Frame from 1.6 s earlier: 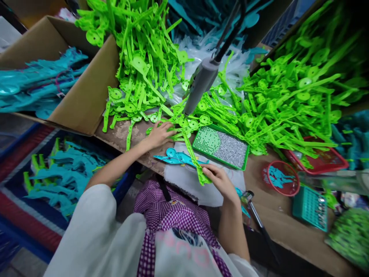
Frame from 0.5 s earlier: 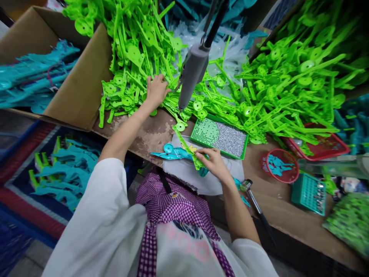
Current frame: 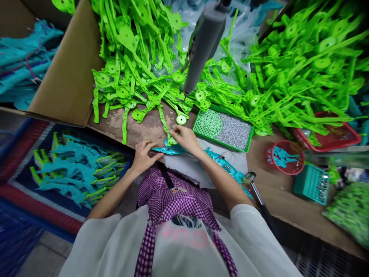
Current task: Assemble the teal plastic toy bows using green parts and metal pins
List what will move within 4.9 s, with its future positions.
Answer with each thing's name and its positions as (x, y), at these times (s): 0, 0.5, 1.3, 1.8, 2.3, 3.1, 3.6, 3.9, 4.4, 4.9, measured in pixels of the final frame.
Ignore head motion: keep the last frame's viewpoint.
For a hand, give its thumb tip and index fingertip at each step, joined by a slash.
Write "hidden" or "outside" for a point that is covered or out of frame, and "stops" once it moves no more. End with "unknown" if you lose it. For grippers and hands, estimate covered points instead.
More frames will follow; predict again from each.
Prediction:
green plastic bow limb: (165, 126) (166, 129) (162, 131) (166, 129) (160, 131) stops
left hand: (161, 150)/(158, 143) (160, 151)/(160, 149) (159, 151)/(159, 149) (159, 153)/(159, 151) (159, 154)/(159, 150) (171, 135)/(173, 129) (162, 149)/(167, 148) (159, 133)/(157, 133) (163, 139)/(164, 134) (163, 138)/(164, 135)
right hand: (170, 133)/(172, 135) (169, 135)/(171, 139) (166, 139)/(175, 144) (169, 139)/(171, 140) (170, 142)/(170, 140) (183, 135)/(182, 144) (166, 146)/(160, 129) (157, 138)/(161, 138) (158, 121)/(160, 123) (159, 121)/(161, 123)

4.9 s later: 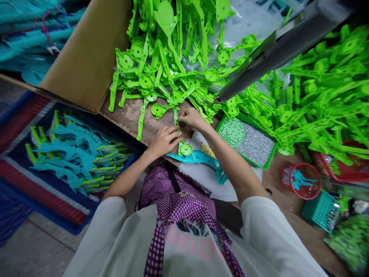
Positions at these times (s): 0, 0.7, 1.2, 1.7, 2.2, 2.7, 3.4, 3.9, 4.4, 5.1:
left hand: (181, 139)/(181, 135) (180, 139)/(182, 135) (174, 118)/(180, 115) (178, 119)/(177, 118) (176, 119)/(177, 118) (176, 119)/(177, 118) (177, 120)/(177, 121) (178, 121)/(178, 120) (177, 121)/(178, 120) (176, 136)/(180, 133)
right hand: (178, 119)/(181, 121) (177, 120)/(178, 123) (179, 119)/(179, 118) (180, 118)/(180, 120) (178, 123)/(175, 125) (182, 134)/(173, 129) (182, 130)/(178, 130) (181, 137)/(180, 138) unknown

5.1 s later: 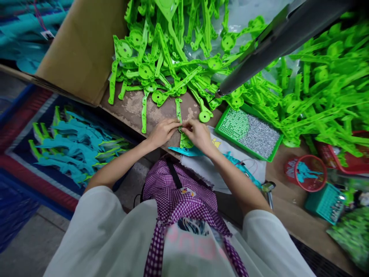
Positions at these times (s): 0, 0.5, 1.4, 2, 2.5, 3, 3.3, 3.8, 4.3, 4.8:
teal plastic bow body: (220, 157) (220, 157) (220, 157) (220, 157) (220, 157) (220, 157) (220, 157) (220, 157) (225, 158) (228, 159)
left hand: (177, 128)/(182, 125) (177, 127)/(182, 126) (180, 130)/(182, 128) (184, 131)/(180, 130) (181, 131)/(180, 129) (182, 134)/(181, 127) (181, 134)/(181, 127) (181, 134)/(181, 127) (183, 133)/(189, 128) (182, 137)/(191, 142)
right hand: (183, 129)/(182, 128) (186, 130)/(180, 129) (191, 134)/(187, 132) (191, 138)/(188, 139) (192, 140)/(188, 139) (192, 141)/(188, 140) (193, 143)/(188, 141) (194, 146)/(188, 141) (201, 152)/(195, 147) (207, 153)/(199, 150)

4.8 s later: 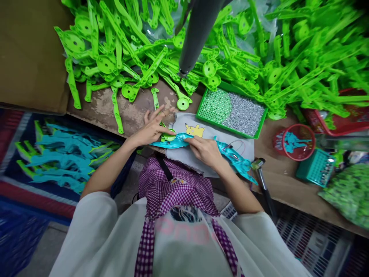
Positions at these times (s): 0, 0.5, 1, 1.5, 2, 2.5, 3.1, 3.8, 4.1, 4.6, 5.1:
left hand: (163, 131)/(173, 135) (161, 130)/(172, 135) (161, 129)/(172, 135) (163, 131)/(173, 136) (163, 130)/(172, 135) (168, 132)/(172, 137) (180, 138)/(178, 139) (180, 138)/(178, 141) (182, 139)/(182, 139) (189, 139)/(194, 143) (184, 146)/(194, 141)
right hand: (190, 144)/(183, 141) (194, 142)/(185, 139) (203, 143)/(194, 139) (202, 145)/(194, 142) (204, 144)/(197, 145) (201, 145)/(195, 142) (185, 138)/(183, 138) (201, 138)/(197, 137) (199, 139)/(197, 139) (200, 142)/(195, 141) (199, 148)/(194, 141)

